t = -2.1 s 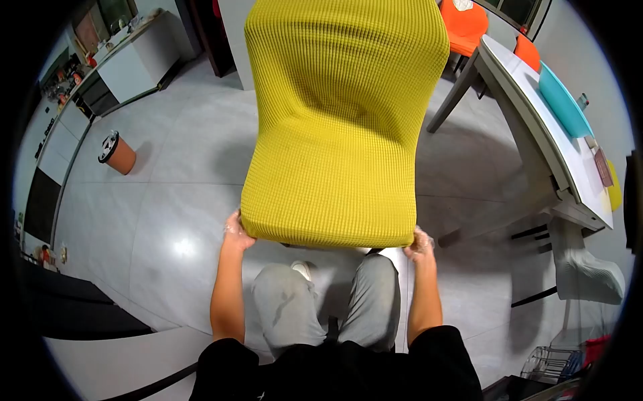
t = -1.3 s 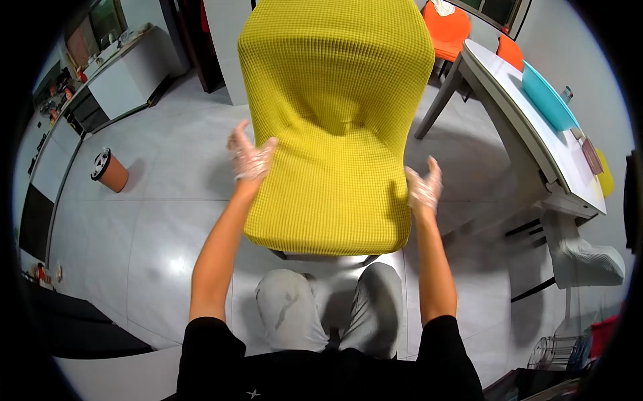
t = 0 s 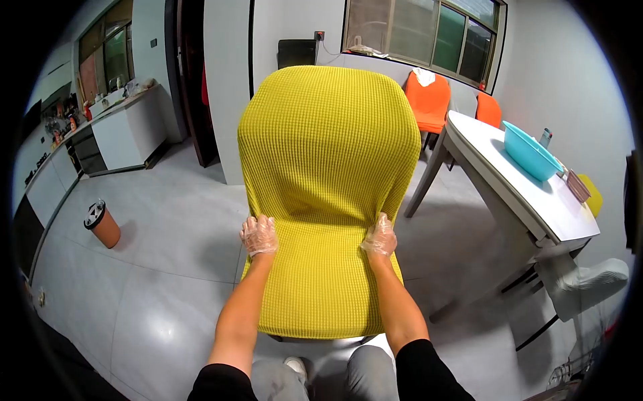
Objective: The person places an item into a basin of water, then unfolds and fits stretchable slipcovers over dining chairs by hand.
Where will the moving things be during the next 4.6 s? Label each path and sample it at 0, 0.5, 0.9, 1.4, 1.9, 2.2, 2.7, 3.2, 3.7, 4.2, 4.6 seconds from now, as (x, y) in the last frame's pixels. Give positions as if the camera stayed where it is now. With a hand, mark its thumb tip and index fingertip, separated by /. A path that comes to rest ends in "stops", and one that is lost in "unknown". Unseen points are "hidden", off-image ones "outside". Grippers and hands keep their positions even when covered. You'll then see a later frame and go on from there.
yellow ribbed slipcover: (327, 200) (325, 200) (321, 200) (321, 216) (321, 213) (318, 213) (319, 218) (319, 213) (372, 203) (382, 204) (377, 217)
dining chair with yellow cover: (325, 211) (325, 211) (325, 211) (325, 211) (325, 211) (325, 211) (325, 211) (339, 226) (387, 206) (406, 142) (403, 174)
left hand: (276, 221)/(261, 220) (268, 230)/(264, 228) (260, 250)/(259, 248) (253, 259)/(249, 257) (265, 249)/(260, 252) (266, 251)/(260, 245) (281, 256)/(272, 234) (258, 262)/(262, 269) (335, 219)/(316, 219) (358, 52)/(336, 76) (377, 83)/(369, 105)
right hand: (374, 227)/(381, 215) (376, 240)/(378, 236) (379, 248)/(380, 247) (380, 254)/(382, 254) (374, 246)/(375, 244) (377, 244)/(390, 230) (362, 258)/(370, 236) (376, 308)/(380, 297) (410, 247)/(416, 230) (412, 308)/(408, 316) (493, 302)/(483, 314)

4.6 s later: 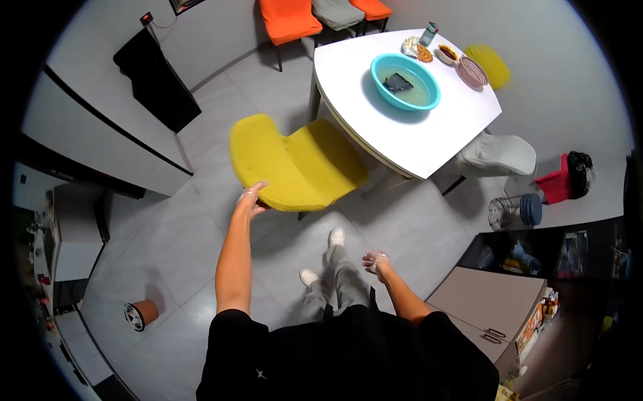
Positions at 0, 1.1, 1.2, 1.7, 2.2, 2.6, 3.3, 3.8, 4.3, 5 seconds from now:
yellow ribbed slipcover: (291, 165) (314, 139) (313, 133) (322, 120) stops
dining chair with yellow cover: (298, 168) (319, 137) (317, 131) (321, 113) stops
cream dining chair: (337, 13) (337, 13) (337, 13) (337, 13) (337, 13) (337, 13) (337, 13) (337, 13) (337, 13) outside
light grey ribbed slipcover: (337, 12) (337, 12) (337, 12) (337, 12) (337, 12) (337, 12) (337, 12) (337, 12) (337, 12) outside
left hand: (265, 181)/(266, 185) (276, 167)/(277, 171) (249, 168)/(251, 170) (189, 121)/(191, 127) (231, 54)/(234, 59) (220, 38)/(223, 42) outside outside outside outside
right hand: (366, 252)/(365, 254) (340, 154)/(338, 151) (318, 141)/(315, 140) (241, 99)/(241, 101) (257, 59)/(258, 63) (258, 25)/(257, 29) outside outside outside outside

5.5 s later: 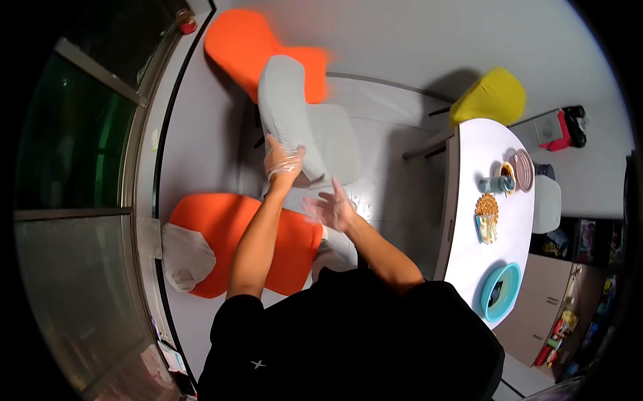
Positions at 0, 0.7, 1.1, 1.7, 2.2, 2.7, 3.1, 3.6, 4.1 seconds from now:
cream dining chair: (307, 130) (359, 148) (369, 178) (378, 186) (387, 241) (370, 280) (356, 305) (350, 333) (353, 355)
light grey ribbed slipcover: (301, 125) (357, 142) (368, 177) (377, 187) (387, 247) (369, 285) (355, 311) (351, 340) (352, 360)
left hand: (301, 148)/(265, 136) (352, 169)/(336, 143) (368, 218)/(352, 207) (368, 181)/(349, 164) (385, 307)/(371, 300) (350, 342)/(338, 327) (324, 371)/(316, 369) (327, 394)/(320, 396) outside/(319, 398)
right hand: (333, 179)/(316, 194) (354, 190)/(347, 187) (390, 221)/(388, 224) (400, 244)/(397, 246) (431, 307)/(439, 305) (397, 359)/(408, 350) (373, 379)/(376, 375) (376, 394)/(379, 390) outside

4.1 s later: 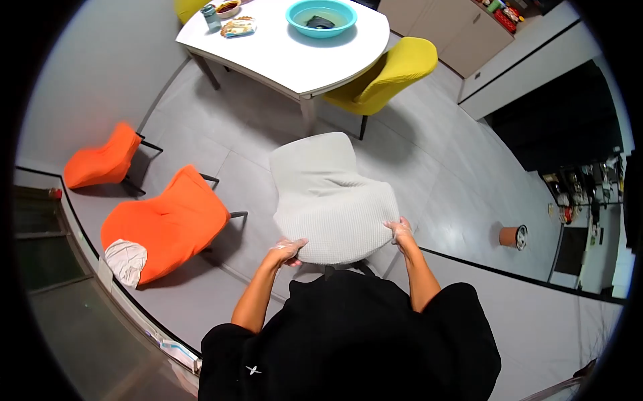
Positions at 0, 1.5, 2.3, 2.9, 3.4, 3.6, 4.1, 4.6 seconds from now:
cream dining chair: (328, 197) (453, 106) (456, 62) (438, 36) (414, 20) (405, 13) (388, 1) outside
light grey ribbed slipcover: (330, 200) (467, 103) (469, 55) (452, 28) (423, 11) (415, 3) outside outside
left hand: (307, 239)/(300, 253) (450, 94)/(434, 84) (459, 56)/(450, 51) (448, 37)/(442, 36) (424, 22)/(420, 21) (418, 16)/(414, 16) (408, 2)/(406, 6) (398, 12)/(396, 14)
right hand: (385, 222)/(395, 217) (473, 125)/(482, 142) (482, 69)/(486, 80) (467, 36)/(472, 41) (443, 15)/(446, 16) (433, 5)/(436, 4) outside outside

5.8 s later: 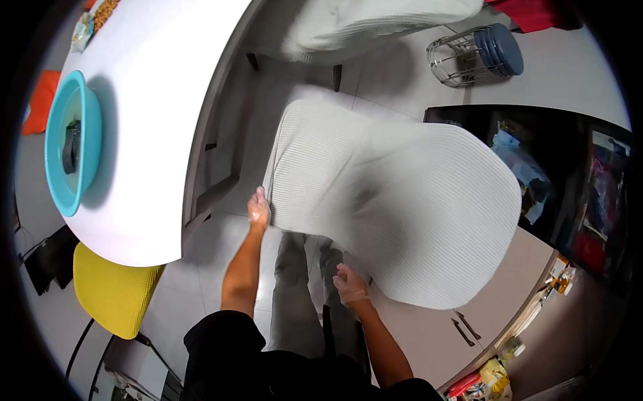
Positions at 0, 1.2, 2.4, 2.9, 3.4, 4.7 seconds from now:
light grey ribbed slipcover: (390, 200) (457, 266) hidden outside hidden (537, 2)
left hand: (260, 188)/(265, 196) (336, 271)/(330, 253) outside outside unknown
right hand: (335, 279)/(341, 268) (476, 281)/(488, 274) outside (428, 395)/(444, 366) (623, 211)/(622, 175) (223, 335)/(214, 308)

